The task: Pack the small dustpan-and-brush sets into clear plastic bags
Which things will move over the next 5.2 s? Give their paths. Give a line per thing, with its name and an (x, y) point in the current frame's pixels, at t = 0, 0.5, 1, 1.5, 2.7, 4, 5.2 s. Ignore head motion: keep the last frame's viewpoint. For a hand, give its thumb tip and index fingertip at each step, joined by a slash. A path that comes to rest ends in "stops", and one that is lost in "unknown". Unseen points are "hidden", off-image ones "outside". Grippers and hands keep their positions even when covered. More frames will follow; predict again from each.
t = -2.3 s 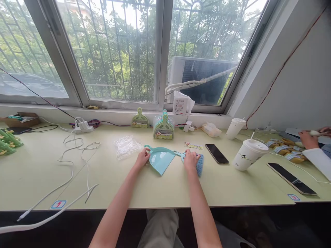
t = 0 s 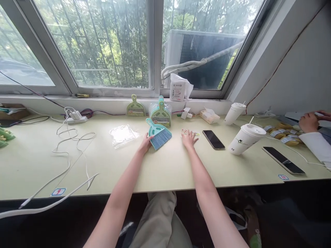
colorful label card: (190, 134) (179, 135) (160, 137) (158, 135) (162, 136) stops
right hand: (183, 133)/(186, 130) (178, 135)/(179, 133) (154, 141)/(156, 134) (157, 139)/(161, 131) (162, 138)/(164, 136) stops

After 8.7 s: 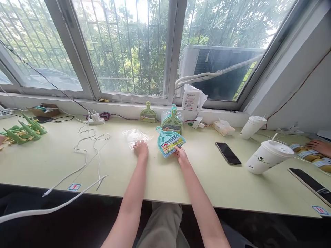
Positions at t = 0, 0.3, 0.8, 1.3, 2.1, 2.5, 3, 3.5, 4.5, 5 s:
teal dustpan: (170, 142) (169, 142) (168, 144) (165, 147) (170, 141) (170, 141) (168, 140) (174, 135) stops
small teal brush: (170, 142) (169, 142) (168, 144) (165, 147) (170, 141) (170, 141) (168, 140) (174, 135) stops
colorful label card: (172, 145) (172, 146) (171, 146) (168, 149) (173, 144) (173, 144) (171, 144) (177, 141) stops
clear plastic bag: (137, 138) (142, 138) (143, 138) (144, 135) (156, 126) (159, 127) (160, 126) (171, 126) (173, 129) (174, 130)
left hand: (146, 143)/(145, 142) (148, 141)/(147, 142) (150, 144)/(148, 143) (145, 140)/(146, 138) (156, 137)/(155, 134) (148, 136)/(143, 136) (156, 135)/(155, 131) (167, 140)/(172, 140) (171, 142)/(163, 134) (171, 142)/(171, 138)

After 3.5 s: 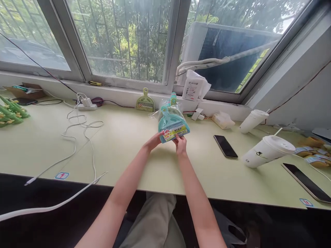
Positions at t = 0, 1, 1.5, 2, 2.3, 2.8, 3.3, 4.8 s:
clear plastic bag: (169, 115) (171, 118) (172, 120) (174, 121) (175, 123) (175, 122) (175, 124) (173, 124)
left hand: (164, 130)/(169, 131) (169, 133)/(160, 124) (168, 133)/(169, 129) (168, 134)/(169, 128) (169, 135)/(169, 128) (168, 134)/(173, 131) (168, 135)/(168, 128) (168, 136)/(167, 128)
right hand: (175, 133)/(175, 132) (177, 133)/(177, 132) (176, 134)/(176, 132) (183, 132)/(181, 133) (185, 132)/(182, 132) (178, 135)/(180, 132) stops

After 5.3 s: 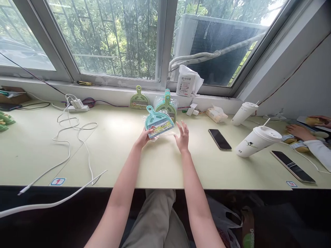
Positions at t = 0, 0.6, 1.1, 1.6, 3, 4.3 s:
teal dustpan: (158, 123) (162, 128) (160, 127) (165, 130) (171, 126) (145, 115)
small teal brush: (158, 123) (162, 128) (160, 127) (165, 130) (171, 126) (145, 115)
colorful label card: (160, 127) (162, 134) (161, 132) (166, 135) (170, 133) (145, 122)
clear plastic bag: (159, 123) (162, 128) (160, 127) (165, 130) (171, 126) (145, 115)
left hand: (154, 131)/(152, 125) (156, 134)/(156, 130) (155, 133)/(155, 130) (159, 137)/(160, 133) (163, 138)/(161, 128) (131, 121)/(132, 120)
right hand: (175, 134)/(177, 126) (171, 134)/(173, 127) (169, 136)/(174, 125) (177, 130)/(175, 128) (180, 131)/(181, 132) (157, 126)/(157, 120)

